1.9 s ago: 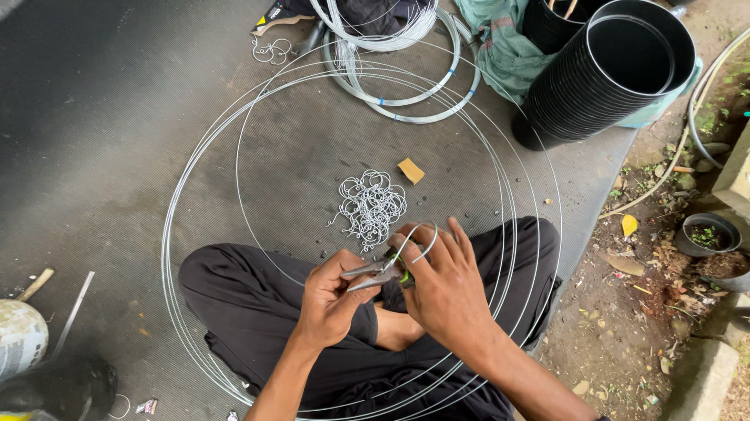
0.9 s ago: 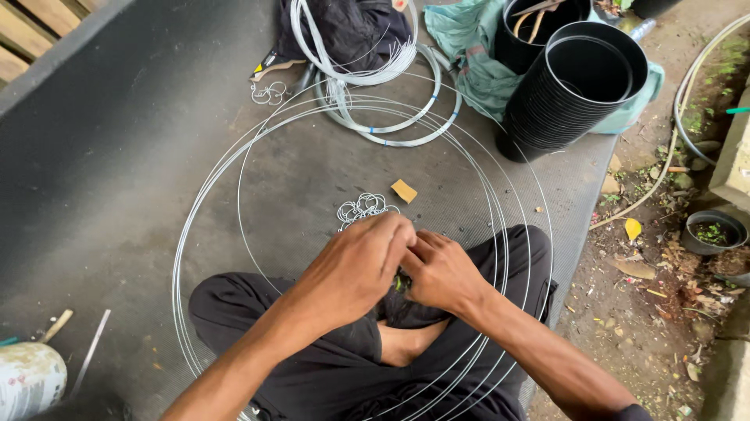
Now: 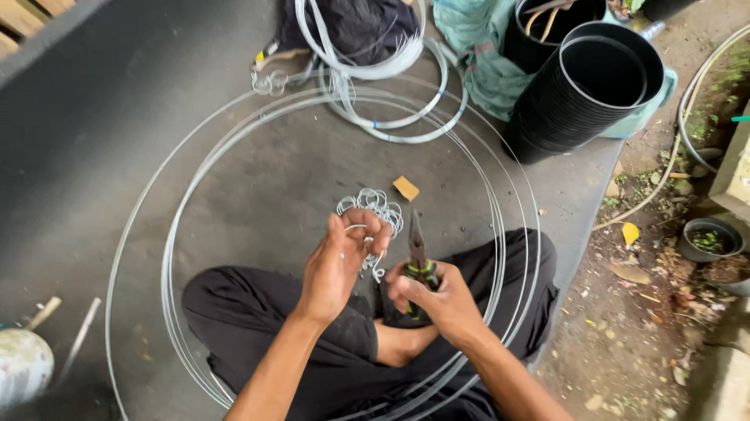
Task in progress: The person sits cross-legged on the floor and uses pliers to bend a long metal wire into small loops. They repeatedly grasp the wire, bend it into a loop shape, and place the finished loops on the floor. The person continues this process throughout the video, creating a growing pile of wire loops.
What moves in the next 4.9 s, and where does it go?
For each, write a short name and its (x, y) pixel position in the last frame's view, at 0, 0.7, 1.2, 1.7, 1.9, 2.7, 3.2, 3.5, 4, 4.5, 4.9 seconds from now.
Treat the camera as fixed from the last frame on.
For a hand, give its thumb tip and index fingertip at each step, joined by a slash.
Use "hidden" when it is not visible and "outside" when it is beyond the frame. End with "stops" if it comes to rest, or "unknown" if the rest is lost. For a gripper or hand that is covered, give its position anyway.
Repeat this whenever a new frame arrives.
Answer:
pliers with green and black handles: (418, 264) (442, 289) (437, 257) (456, 259) (452, 261) (445, 282) (466, 337) (483, 383) (453, 360) (451, 330) (454, 299)
small wire hook with looped ends: (368, 248) (395, 307) (410, 297) (429, 300) (418, 303) (391, 319) (389, 363) (396, 407) (370, 357) (386, 347) (414, 270)
left hand: (329, 220)/(375, 230) (388, 295)/(391, 278) (391, 276)/(397, 256) (410, 277)/(422, 258) (404, 277)/(415, 261) (394, 292)/(398, 286) (410, 323)/(420, 305) (431, 379)/(446, 363) (397, 321)/(416, 305) (403, 316)/(414, 293) (400, 287)/(395, 290)
right hand: (397, 278)/(397, 282) (435, 287)/(431, 301) (443, 264)/(432, 232) (463, 270)/(457, 236) (462, 267)/(456, 237) (443, 292)/(451, 265) (477, 351)/(484, 374) (497, 381)/(501, 407) (461, 382)/(454, 398) (454, 360)/(451, 366) (447, 326)/(451, 315)

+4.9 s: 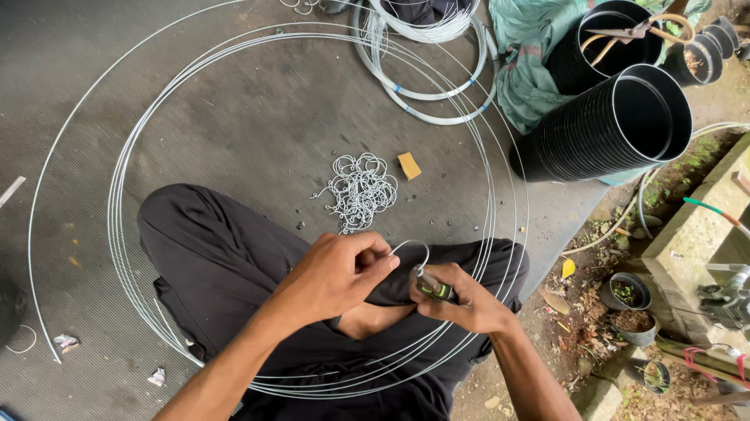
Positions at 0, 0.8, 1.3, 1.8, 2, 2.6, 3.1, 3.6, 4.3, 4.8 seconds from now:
pliers with green and black handles: (435, 288) (448, 284) (427, 256) (434, 261) (424, 265) (405, 277) (401, 284) (405, 295) (396, 268) (412, 274)
small wire hook with looped ends: (411, 248) (428, 267) (351, 222) (390, 236) (391, 249) (382, 245) (386, 263) (393, 278) (361, 251) (317, 191)
left hand: (394, 261)/(383, 263) (416, 254)/(392, 284) (383, 224)/(389, 234) (393, 248)/(417, 227) (402, 240)/(411, 232) (387, 220)/(385, 242) (393, 232)/(387, 260) (401, 244)/(394, 272) (358, 206)/(369, 226) (330, 177)/(322, 171)
right hand: (420, 312)/(427, 302) (445, 244)/(454, 259) (430, 268)/(434, 246) (402, 260)/(396, 264) (399, 264)/(387, 263) (384, 285)/(387, 271) (380, 292)/(390, 281) (380, 302)/(391, 297) (386, 269)/(378, 277) (407, 264)/(398, 272)

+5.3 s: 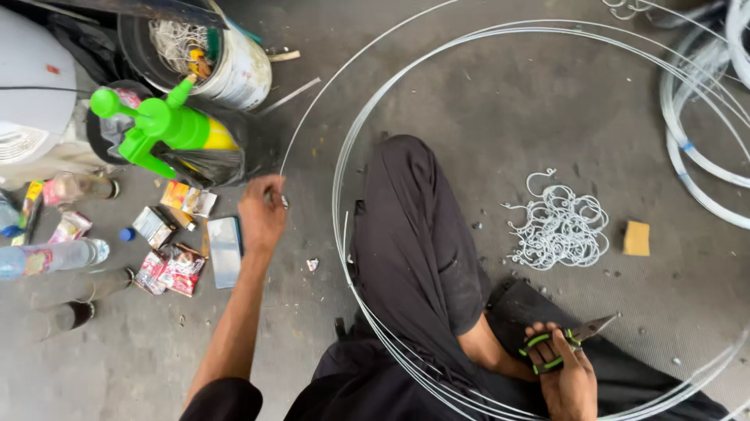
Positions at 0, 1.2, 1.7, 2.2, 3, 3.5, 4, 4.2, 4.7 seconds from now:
pliers with green and black handles: (565, 340) (552, 334) (565, 362) outside outside outside outside outside (650, 419)
long loosely coiled metal wire: (551, 228) (595, 254) (612, 278) (585, 252) (556, 236) (525, 232) (514, 226) stops
small wire hook with looped ends: hidden hidden hidden hidden hidden hidden (653, 384) (655, 380) (651, 365)
left hand: (277, 190)/(281, 176) (360, 238)/(396, 211) (541, 277)/(551, 273) (557, 338)/(576, 338) (549, 340)/(555, 334) (573, 351)/(563, 337) (616, 351)/(577, 330) (626, 351)/(588, 333) (636, 349)/(579, 350)
right hand: (559, 335)/(549, 327) (545, 328)/(536, 322) (558, 365)/(536, 346) outside outside outside outside (648, 409)/outside (662, 400)/(687, 412)

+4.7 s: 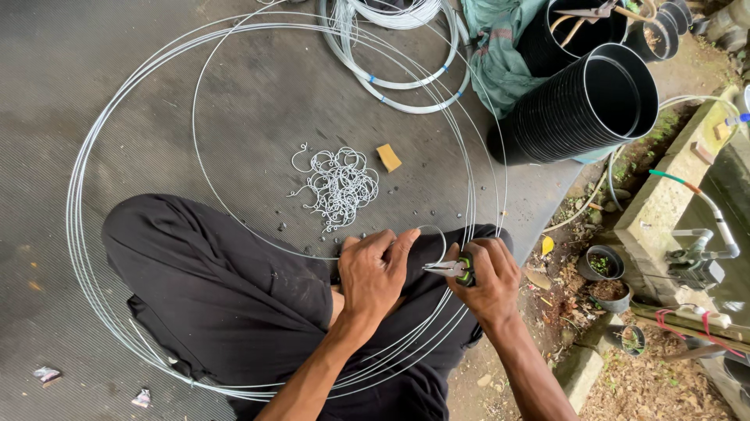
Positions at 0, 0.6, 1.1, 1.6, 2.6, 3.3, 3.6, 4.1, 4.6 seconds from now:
pliers with green and black handles: (457, 269) (448, 269) (445, 265) (413, 266) (409, 273) (409, 272) (410, 263) (419, 196) (412, 226)
long loosely coiled metal wire: (285, 212) (287, 213) (286, 212) (285, 210) (293, 202) (293, 205) (294, 207) (300, 216) (303, 223)
small wire hook with looped ends: (432, 236) (420, 238) (418, 235) (432, 229) (429, 236) (429, 229) (418, 211) (406, 147) (383, 189)
left hand: (415, 234)/(393, 263) (405, 238)/(393, 276) (401, 240)/(389, 271) (380, 250)/(383, 239) (388, 255)/(393, 234) (390, 248)/(392, 229) (384, 231)/(387, 213) (376, 174)/(376, 157) (346, 201)/(351, 190)
right hand: (455, 251)/(466, 247) (451, 246)/(457, 246) (451, 238)/(459, 240) (398, 269)/(407, 256) (395, 275)/(409, 257) (396, 277)/(412, 258) (401, 271)/(425, 255) (432, 206)/(446, 172) (422, 265)/(432, 234)

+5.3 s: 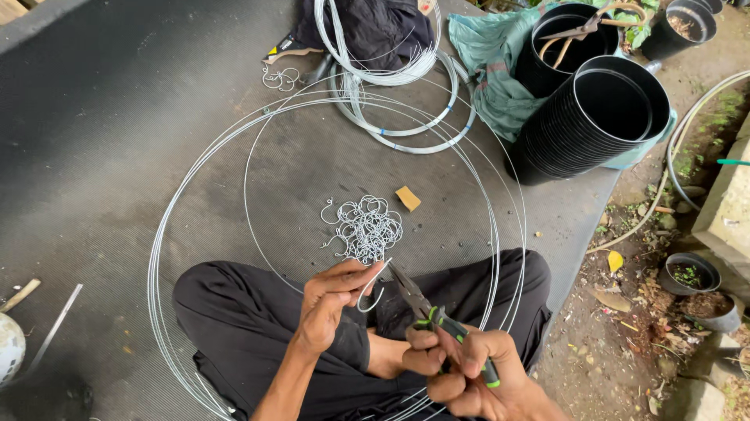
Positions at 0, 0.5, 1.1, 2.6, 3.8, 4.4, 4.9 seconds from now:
pliers with green and black handles: (436, 320) (451, 278) (446, 280) (464, 356) (455, 326) (437, 328) (429, 326)
long loosely coiled metal wire: (334, 263) (331, 265) (332, 267) (339, 251) (351, 264) (340, 261) (343, 263)
small wire hook with looped ends: (370, 290) (383, 268) (388, 277) (426, 266) (407, 254) (388, 233) (374, 223)
left hand: (348, 295)/(377, 262) (380, 256)/(392, 230) (388, 268)/(399, 243) (399, 283)/(395, 266) (394, 280)/(400, 277) (360, 266)/(364, 259) (352, 260)/(356, 255)
right hand: (474, 367)/(436, 341) (454, 299)/(469, 257) (457, 303)/(466, 267) (473, 382)/(473, 335) (425, 238)/(413, 248) (453, 335)/(430, 299) (442, 330)/(444, 309)

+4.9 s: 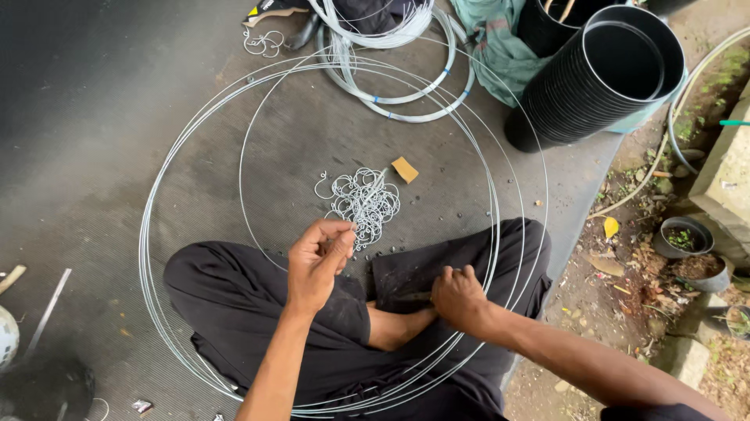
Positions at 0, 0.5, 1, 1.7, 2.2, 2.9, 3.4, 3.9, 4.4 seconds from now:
pliers with green and black handles: (429, 298) (406, 236) (390, 240) (389, 254) (389, 257) (390, 251) (386, 249) (402, 242) (425, 234)
small wire hook with looped ends: (370, 196) (382, 202) (397, 218) (399, 231) (396, 230) (396, 203) (355, 215) (364, 231) (379, 240)
left hand: (349, 236)/(352, 230) (358, 245)/(360, 235) (368, 256)/(372, 241) (367, 270)/(371, 257) (367, 272)/(368, 260) (398, 218)/(396, 220) (337, 181)/(358, 197) (341, 217)/(375, 215) (365, 217)/(372, 205)
right hand: (442, 301)/(444, 281) (420, 253)/(414, 211) (409, 252)/(403, 213) (386, 266)/(395, 222) (384, 266)/(393, 223) (400, 262)/(391, 228) (395, 257)/(394, 227) (382, 248)/(379, 253) (413, 245)/(409, 236)

